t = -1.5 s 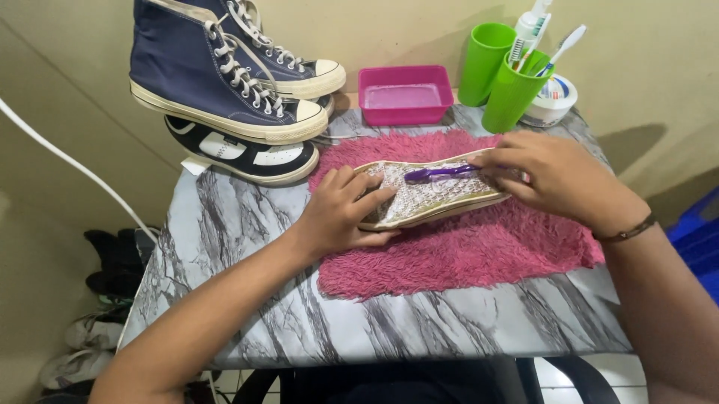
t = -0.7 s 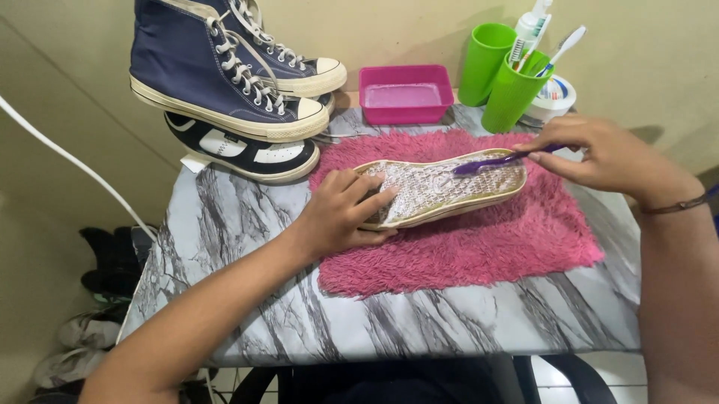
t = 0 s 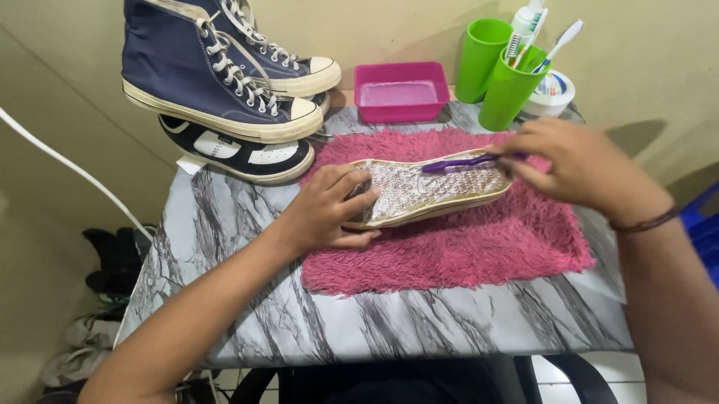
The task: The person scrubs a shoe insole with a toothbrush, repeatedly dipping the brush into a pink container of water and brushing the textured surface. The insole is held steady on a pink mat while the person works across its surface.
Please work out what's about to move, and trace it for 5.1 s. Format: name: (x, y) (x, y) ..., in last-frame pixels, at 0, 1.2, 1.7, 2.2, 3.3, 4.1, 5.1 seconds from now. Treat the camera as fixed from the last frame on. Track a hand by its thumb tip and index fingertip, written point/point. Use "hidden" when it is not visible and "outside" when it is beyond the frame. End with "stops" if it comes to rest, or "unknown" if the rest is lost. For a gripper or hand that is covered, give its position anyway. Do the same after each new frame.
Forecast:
purple toothbrush: (473, 162) (446, 166) (509, 145) (512, 148) (539, 164) (445, 190) (439, 178)
left hand: (375, 236)/(377, 192) (379, 234)/(381, 191) (381, 233)/(393, 190) (382, 230)/(395, 192) (382, 231)/(395, 194) (383, 234)/(391, 181) (381, 235)/(373, 191)
right hand: (502, 166)/(494, 161) (479, 172)/(465, 156) (537, 149)/(535, 134) (534, 159)/(526, 150) (568, 170)/(560, 165) (473, 197)/(464, 181) (460, 186)/(460, 177)

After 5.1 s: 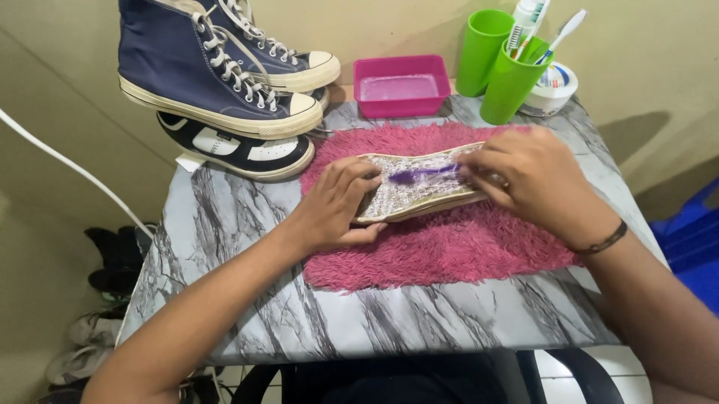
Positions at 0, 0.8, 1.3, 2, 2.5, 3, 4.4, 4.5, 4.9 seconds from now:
purple toothbrush: (440, 172) (412, 189) (476, 174) (473, 175) (470, 148) (469, 170) (449, 167) (445, 167) (479, 168)
left hand: (382, 230)/(373, 185) (384, 232)/(371, 166) (382, 228)/(378, 174) (382, 228)/(384, 180) stops
right hand: (461, 179)/(462, 170) (434, 193)/(431, 179) (510, 172)/(491, 163) (511, 177)/(495, 161) (502, 154)/(494, 137) (507, 172)/(485, 156) (486, 176)/(467, 156) (480, 176)/(467, 155) (517, 170)/(505, 161)

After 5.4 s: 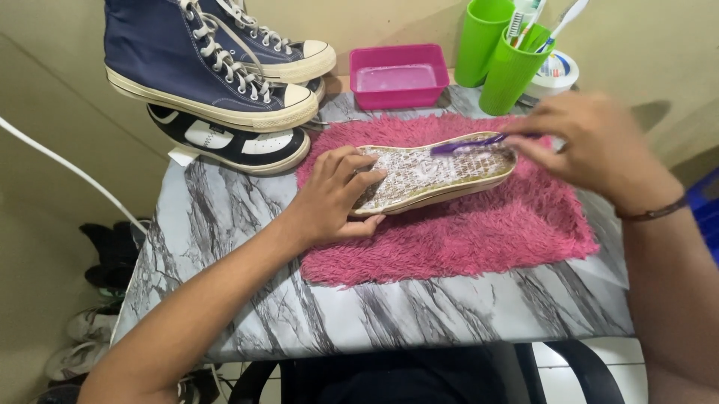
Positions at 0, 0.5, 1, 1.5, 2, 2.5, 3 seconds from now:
purple toothbrush: (482, 141) (456, 148) (435, 148) (422, 155) (414, 147) (411, 191) (440, 187)
left hand: (379, 220)/(381, 175) (379, 221)/(380, 175) (379, 222)/(381, 177) (380, 222)/(367, 177) (376, 219)/(358, 183) (377, 221)/(364, 165) (379, 222)/(367, 162)
right hand: (509, 145)/(507, 132) (485, 156)/(480, 139) (466, 167)/(462, 154) (447, 165)/(444, 153) (447, 159)/(436, 143) (454, 190)/(439, 185) (482, 184)/(453, 176)

